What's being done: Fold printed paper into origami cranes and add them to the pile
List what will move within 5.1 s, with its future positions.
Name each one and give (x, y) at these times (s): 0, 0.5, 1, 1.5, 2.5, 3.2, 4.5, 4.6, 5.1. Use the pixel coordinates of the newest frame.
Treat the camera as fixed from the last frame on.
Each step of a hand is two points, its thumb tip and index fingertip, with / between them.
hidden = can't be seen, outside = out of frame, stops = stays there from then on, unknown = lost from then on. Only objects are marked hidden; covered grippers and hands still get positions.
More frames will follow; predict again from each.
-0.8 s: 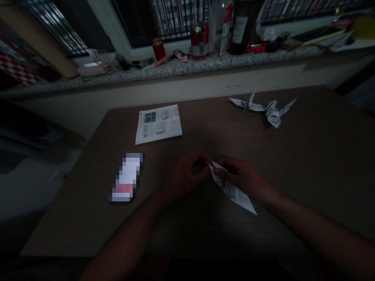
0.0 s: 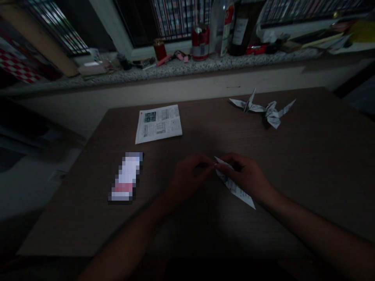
printed paper origami crane: (232, 184) (232, 183) (231, 183) (231, 183) (227, 180) (218, 176) (220, 168) (219, 167) (215, 164)
left hand: (213, 168)/(214, 166) (216, 168)/(212, 167) (218, 167)/(214, 167) (218, 168)/(214, 170) (211, 162)/(209, 165) (203, 155)/(201, 162) (217, 169)/(213, 167) (218, 169)/(215, 168) (214, 165)/(210, 169)

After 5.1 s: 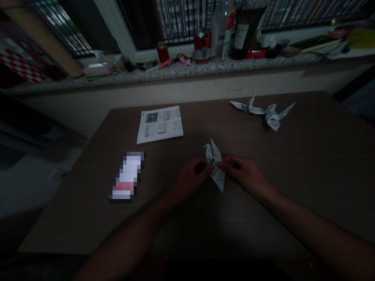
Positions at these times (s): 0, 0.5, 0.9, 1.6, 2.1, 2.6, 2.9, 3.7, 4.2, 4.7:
printed paper origami crane: (215, 165) (211, 160) (209, 158) (212, 158) (215, 163) (215, 163) (215, 162) (215, 161) (214, 162) (219, 176)
left hand: (214, 166)/(211, 169) (210, 161)/(205, 167) (208, 160)/(203, 166) (210, 167)/(212, 159) (210, 162)/(207, 161) (205, 159)/(204, 158) (203, 158)/(202, 157) (201, 157)/(201, 156) (201, 158)/(201, 157) (207, 165)/(208, 165)
right hand: (217, 163)/(217, 166) (219, 161)/(221, 161) (217, 164)/(219, 165) (219, 160)/(219, 163) (220, 161)/(220, 163) (223, 157)/(226, 164) (223, 156)/(227, 164) (225, 155)/(228, 162) (227, 155)/(224, 155) (225, 170)/(220, 165)

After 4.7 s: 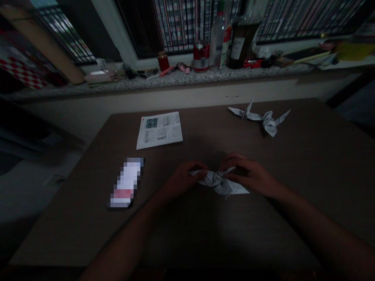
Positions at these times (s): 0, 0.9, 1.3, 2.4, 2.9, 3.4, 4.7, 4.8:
printed paper origami crane: (219, 182) (248, 130) (253, 128) (254, 125) stops
left hand: (207, 171)/(208, 171) (197, 164)/(200, 162) (197, 164)/(199, 163) (199, 165)/(201, 164) (199, 165)/(201, 163) (180, 145)/(183, 142) (172, 140)/(171, 141) (172, 140)/(172, 140)
right hand: (225, 177)/(220, 171) (257, 132)/(260, 136) (262, 129)/(264, 132) (236, 159)/(230, 154) (226, 176)/(216, 167) (226, 178)/(216, 169) (225, 176)/(220, 170) (225, 176)/(222, 171)

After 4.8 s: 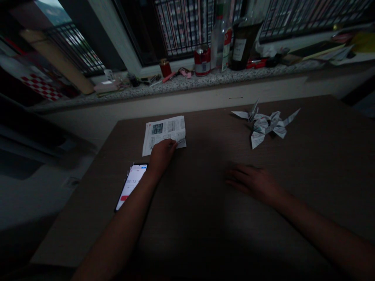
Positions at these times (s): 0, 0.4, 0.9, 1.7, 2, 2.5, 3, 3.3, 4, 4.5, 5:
printed paper sheet with dark picture: (165, 135) (166, 136) (167, 136) (195, 153) (204, 163) (207, 163) (207, 166) (212, 169) (212, 179) (209, 174) (210, 172)
printed paper sheet with line diagrams: hidden hidden hidden (174, 143) (174, 144) (171, 140) (165, 136) stops
left hand: (176, 144)/(176, 144) (177, 145)/(176, 146) (176, 146)/(177, 147) (200, 173)/(199, 173) (203, 177)/(206, 167) (180, 153)/(179, 141) (176, 143)/(173, 136) (199, 164)/(200, 151) (206, 184)/(210, 164) (214, 209)/(214, 170) (210, 204)/(216, 173)
right hand: (229, 181)/(226, 175) (228, 181)/(226, 176) (229, 180)/(226, 177) (232, 173)/(225, 161) (228, 182)/(218, 172) (230, 182)/(221, 174) (230, 181)/(225, 175) (231, 180)/(226, 175) (228, 185)/(220, 171) (230, 185)/(223, 171) (239, 200)/(224, 177)

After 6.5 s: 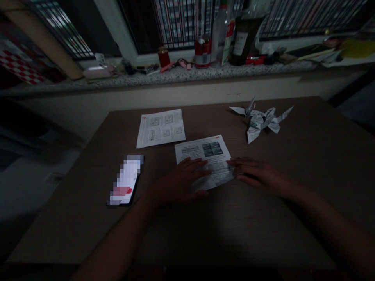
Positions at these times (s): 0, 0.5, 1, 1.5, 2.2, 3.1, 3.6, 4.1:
printed paper sheet with dark picture: (205, 163) (207, 162) (207, 161) (212, 168) (211, 168) (212, 171) (212, 172) (210, 180)
left hand: (206, 196)/(212, 173) (200, 191)/(206, 179) (195, 168)/(197, 165) (196, 170)/(198, 162) (195, 166)/(199, 157) (196, 167)/(199, 159) (195, 167)/(199, 161) (204, 169)/(204, 163)
right hand: (239, 178)/(233, 177) (240, 172)/(234, 169) (233, 162)/(231, 160) (233, 164)/(232, 163) (229, 160)/(227, 154) (229, 161)/(227, 157) (229, 161)/(227, 157) (227, 164)/(225, 160)

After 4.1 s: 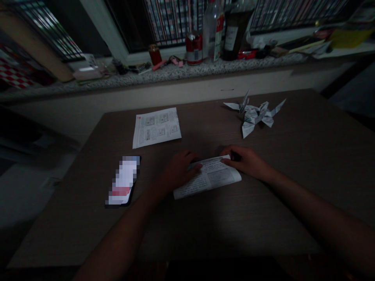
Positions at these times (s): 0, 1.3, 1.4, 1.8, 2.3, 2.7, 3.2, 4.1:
printed paper sheet with dark picture: (207, 176) (207, 190) (206, 193) (207, 187) (209, 189) stops
left hand: (200, 166)/(201, 160) (198, 158)/(198, 161) (198, 158)/(198, 160) (194, 156)/(192, 160) stops
right hand: (223, 160)/(221, 157) (206, 154)/(207, 155) (204, 156)/(205, 156) (210, 148)/(208, 154) (209, 154)/(210, 156) stops

